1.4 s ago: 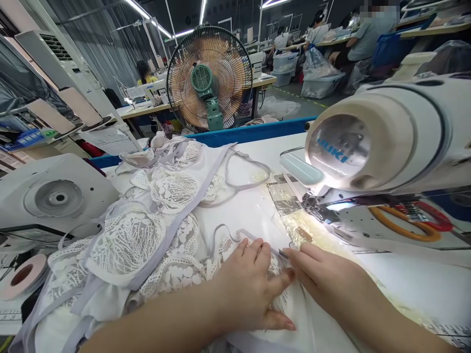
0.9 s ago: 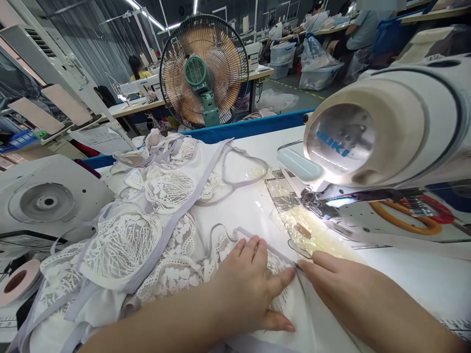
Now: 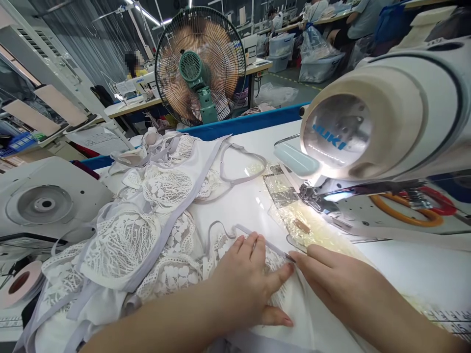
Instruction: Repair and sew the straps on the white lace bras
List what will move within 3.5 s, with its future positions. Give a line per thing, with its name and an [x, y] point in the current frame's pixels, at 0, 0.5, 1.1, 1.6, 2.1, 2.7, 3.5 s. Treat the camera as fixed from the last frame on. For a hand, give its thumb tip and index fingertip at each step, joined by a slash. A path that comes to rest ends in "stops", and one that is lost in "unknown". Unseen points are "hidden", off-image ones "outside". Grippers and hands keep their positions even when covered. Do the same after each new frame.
small metal thread snips: [291, 258] [325, 280] [360, 300] [277, 256] [290, 263] [287, 264] [306, 271]
left hand: [296, 334]/[293, 262] [296, 341]/[291, 265] [310, 324]/[288, 268] [324, 344]/[301, 276] [326, 344]/[301, 276] [324, 342]/[302, 274] [323, 341]/[303, 275]
right hand: [313, 267]/[300, 267] [341, 293]/[341, 306] [366, 311]/[349, 294] [295, 267]/[297, 275] [314, 274]/[304, 277] [311, 274]/[303, 278] [333, 281]/[318, 284]

